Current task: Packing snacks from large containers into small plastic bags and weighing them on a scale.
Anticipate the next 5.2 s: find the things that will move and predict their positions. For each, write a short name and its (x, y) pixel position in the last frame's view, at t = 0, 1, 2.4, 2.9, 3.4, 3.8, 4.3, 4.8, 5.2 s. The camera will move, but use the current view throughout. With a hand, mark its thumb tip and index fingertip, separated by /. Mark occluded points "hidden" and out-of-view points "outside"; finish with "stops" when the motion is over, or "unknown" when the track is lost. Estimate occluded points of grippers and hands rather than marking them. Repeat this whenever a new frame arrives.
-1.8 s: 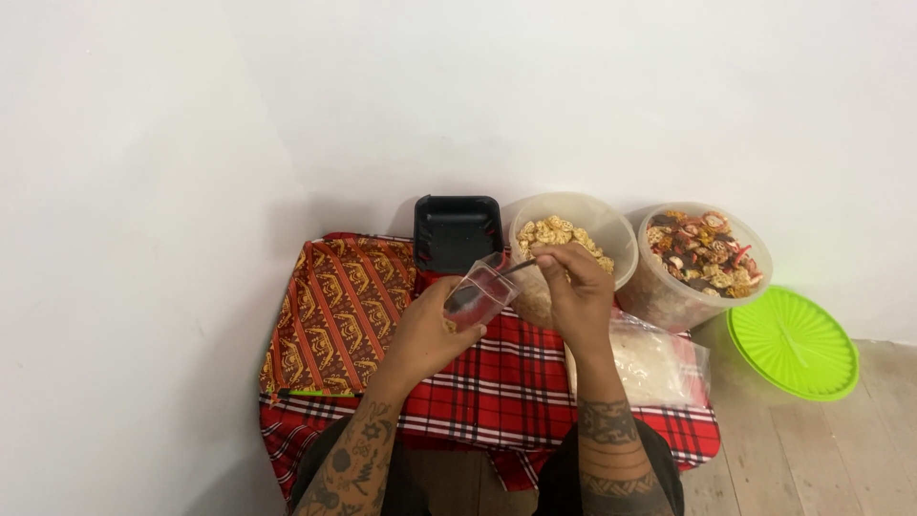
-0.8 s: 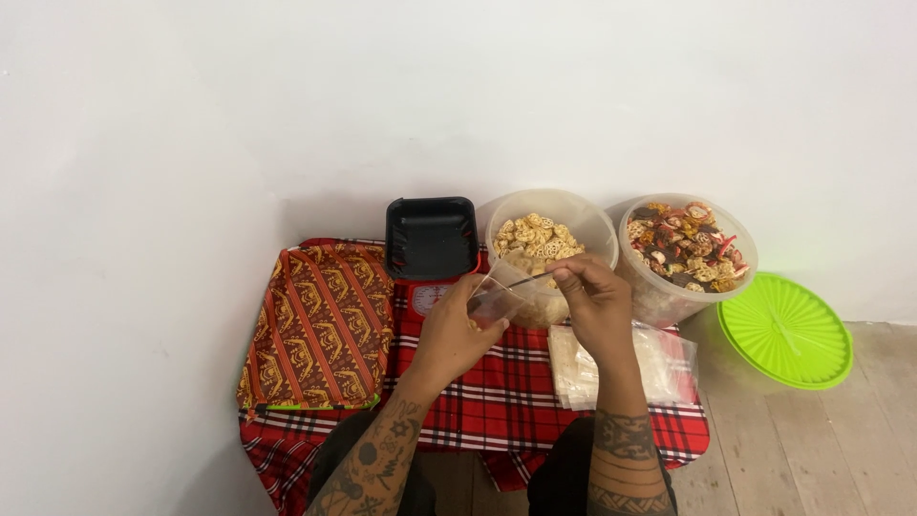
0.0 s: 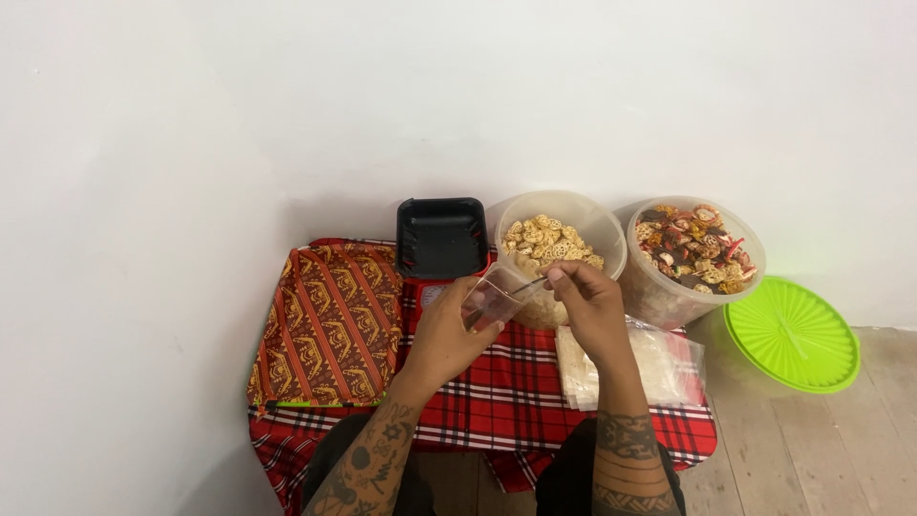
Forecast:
small clear zip bag of snacks: (489, 304) (470, 309) (469, 344) (463, 311) (474, 306) (479, 306) (471, 328) (478, 347) (475, 336)
metal spoon: (520, 290) (511, 281) (508, 310) (610, 248) (562, 269) (568, 272) (595, 267) (565, 288) (504, 311)
left hand: (499, 326)/(484, 285) (480, 335)/(464, 293) (489, 365)/(476, 324) (474, 339)/(455, 301) (485, 332)/(469, 294) (490, 332)/(471, 294) (490, 349)/(471, 316) (498, 363)/(484, 324) (493, 351)/(481, 320)
right hand: (551, 272)/(542, 271) (558, 266)/(550, 263) (548, 291)/(544, 289) (677, 259)/(677, 254) (576, 273)/(580, 264) (603, 267)/(601, 258) (659, 266)/(656, 256) (630, 267)/(626, 262) (537, 292)/(530, 289)

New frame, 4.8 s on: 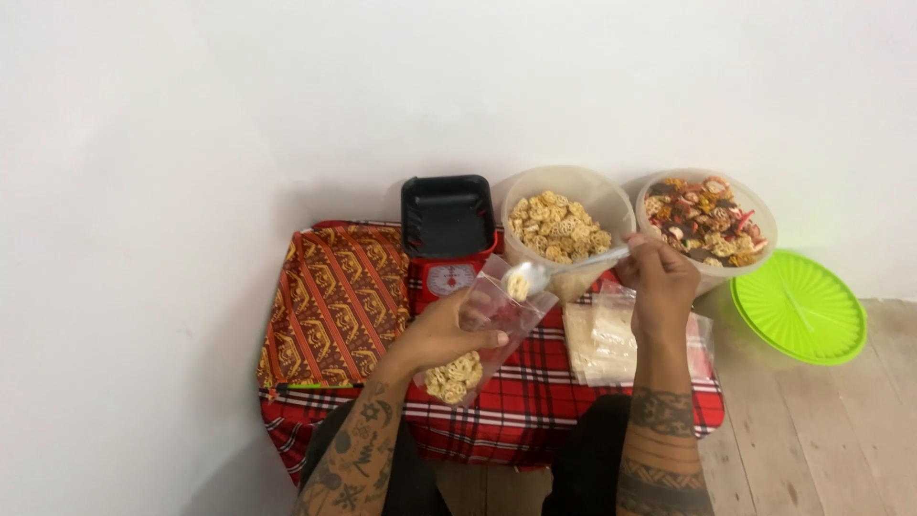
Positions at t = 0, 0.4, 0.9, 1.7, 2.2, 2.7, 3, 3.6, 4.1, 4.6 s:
small clear zip bag of snacks: (486, 327) (482, 316) (477, 315) (513, 257) (487, 258) (489, 266) (498, 278) (492, 269) (490, 273) (492, 278)
metal spoon: (572, 265) (511, 290) (509, 293) (551, 247) (518, 251) (523, 254) (527, 259) (528, 259) (530, 255) (525, 263)
left hand: (506, 342)/(491, 304) (501, 330)/(488, 300) (502, 332)/(486, 299) (459, 285)/(427, 242) (445, 271)/(431, 239) (430, 261)/(435, 256) stops
right hand: (638, 242)/(634, 237) (544, 270)/(537, 267) (547, 272)/(537, 269) (627, 244)/(620, 241) (594, 249)/(590, 240) (578, 252)/(576, 247) (580, 259)/(577, 254) (592, 258)/(585, 252) (600, 254)/(592, 249) (585, 262)/(581, 259)

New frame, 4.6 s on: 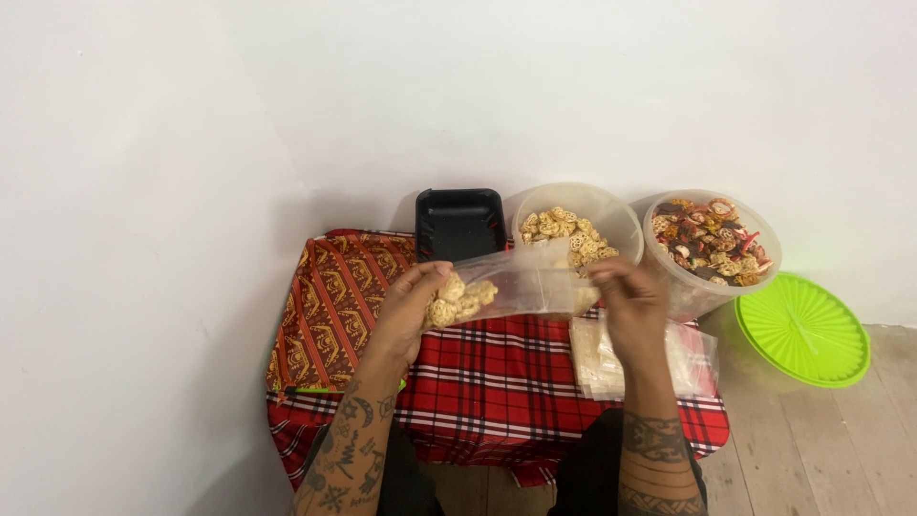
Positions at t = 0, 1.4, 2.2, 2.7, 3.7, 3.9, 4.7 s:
left hand: (446, 270)/(446, 266) (448, 272)/(448, 265) (449, 273)/(446, 262) (446, 272)/(444, 262) (446, 274)/(447, 266) (444, 272)/(445, 263) (503, 351)/(459, 256)
right hand: (593, 272)/(589, 268) (582, 271)/(576, 270) (601, 266)/(596, 268) (598, 265)/(593, 263) (573, 273)/(567, 274) (609, 264)/(600, 264) (598, 261)/(590, 260)

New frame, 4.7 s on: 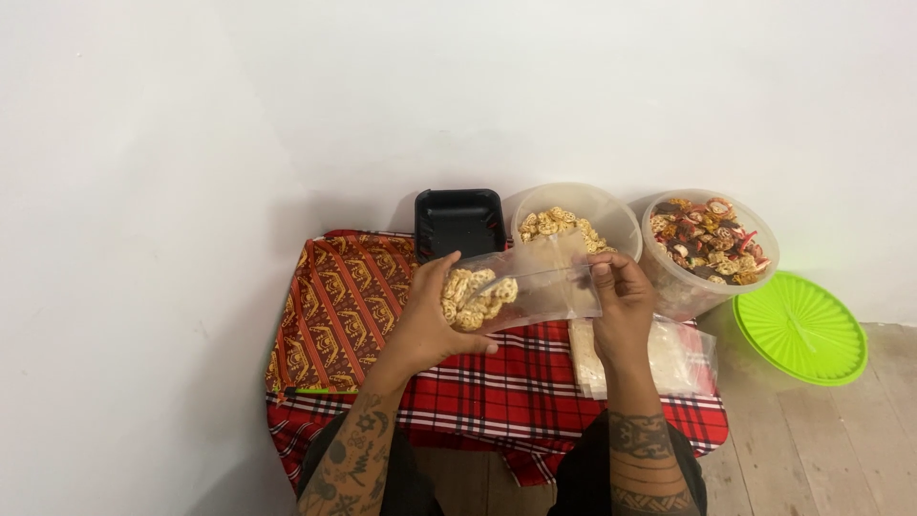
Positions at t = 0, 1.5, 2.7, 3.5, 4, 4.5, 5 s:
small clear zip bag of snacks: (516, 285) (499, 301) (498, 302) (498, 300) (485, 297) stops
metal spoon: (532, 272) (541, 278) (528, 294) (537, 290) (613, 245) (583, 275) (585, 276)
left hand: (503, 350)/(459, 255) (488, 341)/(481, 279) (491, 338)/(479, 280) (496, 340)/(482, 282) (488, 331)/(467, 278) stops
right hand: (599, 261)/(590, 260) (582, 272)/(573, 270) (554, 287)/(547, 285) (559, 287)/(550, 283) (706, 261)/(694, 253) (600, 278)/(597, 271) (598, 287)/(604, 278)

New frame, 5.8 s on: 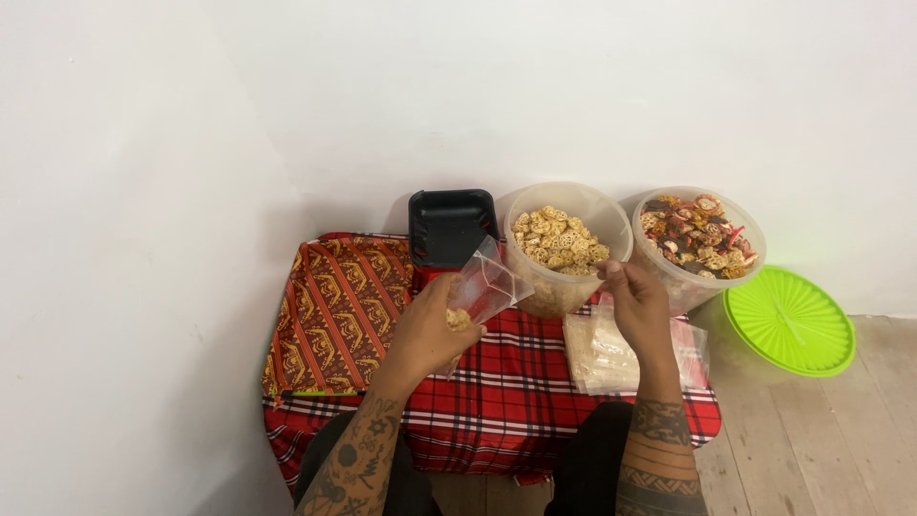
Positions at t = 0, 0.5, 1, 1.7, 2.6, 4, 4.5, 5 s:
small clear zip bag of snacks: (477, 294) (478, 295) (478, 296) (454, 264) (451, 202) (449, 218) stops
left hand: (480, 333)/(459, 278) (481, 334)/(461, 281) (483, 332)/(461, 280) (490, 274)/(440, 250) (477, 246)/(431, 206) (459, 415)/(449, 374) (470, 421)/(458, 382) (469, 422)/(460, 385)
right hand: (613, 262)/(597, 266) (599, 266)/(590, 271) (603, 268)/(603, 260) (461, 344)/(480, 277) (460, 236)/(472, 212) (556, 383)/(553, 370) (540, 394)/(537, 377) (529, 411)/(522, 393)

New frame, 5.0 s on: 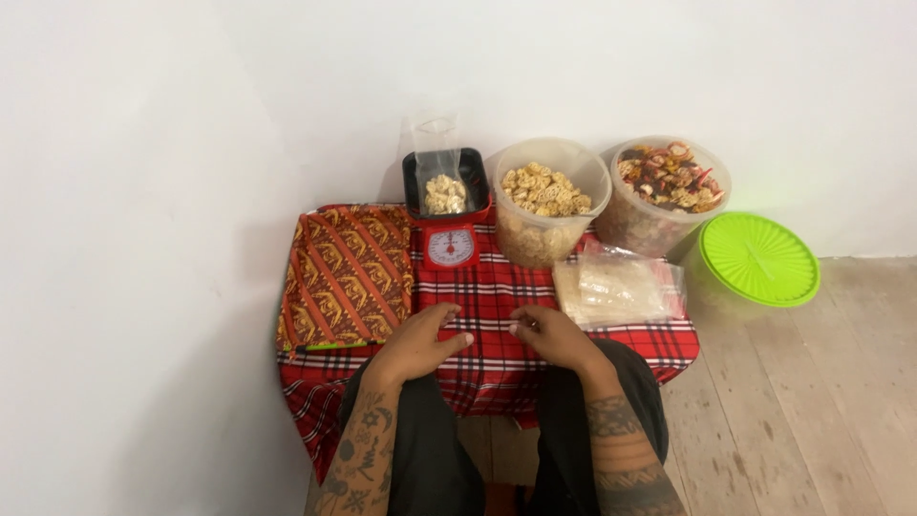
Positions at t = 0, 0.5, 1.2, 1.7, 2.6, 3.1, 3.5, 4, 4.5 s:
left hand: (463, 336)/(454, 311) (476, 340)/(464, 312) (469, 338)/(462, 316) (462, 343)/(457, 320) (463, 325)/(470, 316) (471, 312)/(482, 303) (466, 299)/(466, 290) (443, 187)/(430, 168) (437, 188)/(420, 175)
right hand: (518, 333)/(511, 321) (519, 337)/(512, 315) (508, 330)/(502, 313) (512, 333)/(506, 313) (482, 335)/(468, 331) (534, 341)/(523, 338) (535, 321)/(527, 316) (466, 201)/(468, 172) (464, 191)/(466, 172)

